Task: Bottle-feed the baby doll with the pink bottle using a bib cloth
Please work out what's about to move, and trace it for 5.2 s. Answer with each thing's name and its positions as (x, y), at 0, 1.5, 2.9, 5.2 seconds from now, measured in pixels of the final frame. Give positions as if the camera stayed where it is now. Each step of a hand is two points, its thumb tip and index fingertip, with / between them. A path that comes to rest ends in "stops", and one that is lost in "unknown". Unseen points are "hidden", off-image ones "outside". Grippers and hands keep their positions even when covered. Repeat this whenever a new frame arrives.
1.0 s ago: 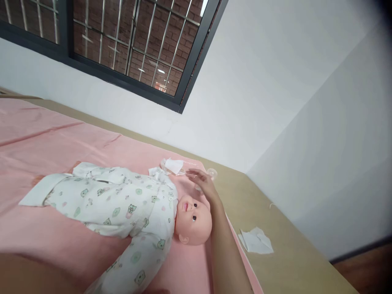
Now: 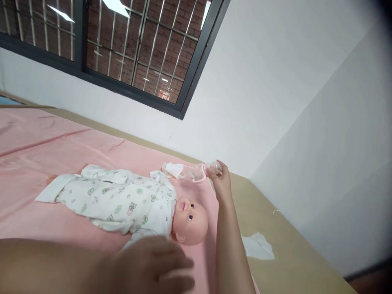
pink baby bottle: (199, 172) (153, 183) (147, 168) hidden
clear bottle cap: (214, 168) (170, 177) (203, 162) (202, 193)
left hand: (175, 263)/(197, 257) (149, 188)/(164, 174) (149, 177)/(154, 164) unknown
right hand: (208, 169)/(215, 161) (155, 189)/(162, 167) (196, 167)/(203, 154) (208, 186)/(203, 185)

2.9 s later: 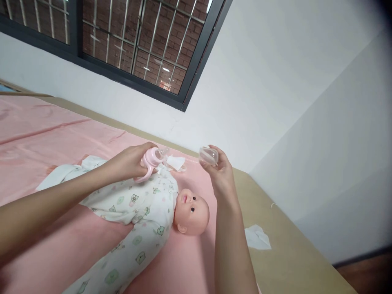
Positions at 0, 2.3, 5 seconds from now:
pink baby bottle: (150, 160) hidden (128, 147)
clear bottle cap: (208, 155) (204, 186) (207, 187)
baby doll in white pajamas: (130, 198) (130, 198) (137, 202)
right hand: (200, 160)/(208, 147) (210, 179)/(205, 179) (158, 182)/(165, 186)

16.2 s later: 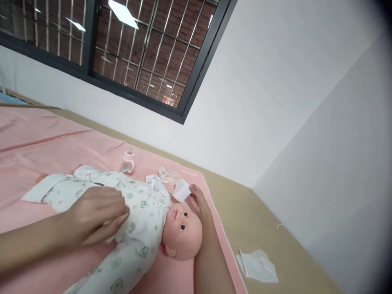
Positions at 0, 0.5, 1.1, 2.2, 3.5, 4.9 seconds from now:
white bib cloth: (178, 178) (186, 184) (173, 192) (164, 229) (163, 216) (168, 217)
left hand: (122, 214)/(121, 225) (182, 177)/(181, 168) (174, 188)/(175, 184) (171, 218)/(163, 212) (164, 204)/(168, 204) (168, 207)/(175, 206)

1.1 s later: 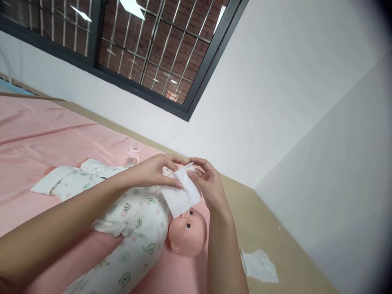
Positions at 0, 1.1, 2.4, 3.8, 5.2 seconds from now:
white bib cloth: (181, 191) (171, 227) (169, 214) (174, 215) (171, 218)
left hand: (184, 188)/(183, 184) (177, 216)/(170, 210) (170, 202)/(174, 202) (175, 205)/(181, 205) (170, 210)/(178, 209)
right hand: (189, 170)/(190, 160) (191, 190)/(192, 189) stops

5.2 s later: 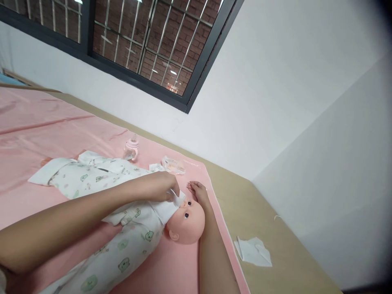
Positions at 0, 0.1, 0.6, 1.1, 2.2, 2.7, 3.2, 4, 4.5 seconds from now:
white bib cloth: (170, 207) (169, 207) (169, 202) (172, 199) (174, 203) (173, 196) (173, 165) (187, 180) (190, 174)
left hand: (169, 200)/(177, 199) (168, 199)/(176, 198) (167, 192)/(177, 190) (170, 188)/(178, 192) (164, 191)/(182, 199) (172, 184)/(179, 190) (172, 172)/(178, 154) (162, 151)/(163, 146) (131, 140)/(127, 131)
right hand: (191, 183)/(191, 182) (190, 183)/(191, 182) (191, 183)/(191, 182) (190, 183)/(191, 182) (190, 183)/(190, 182) (190, 183)/(190, 183) (196, 164)/(192, 164) (199, 180)/(188, 175) (197, 171)/(192, 167)

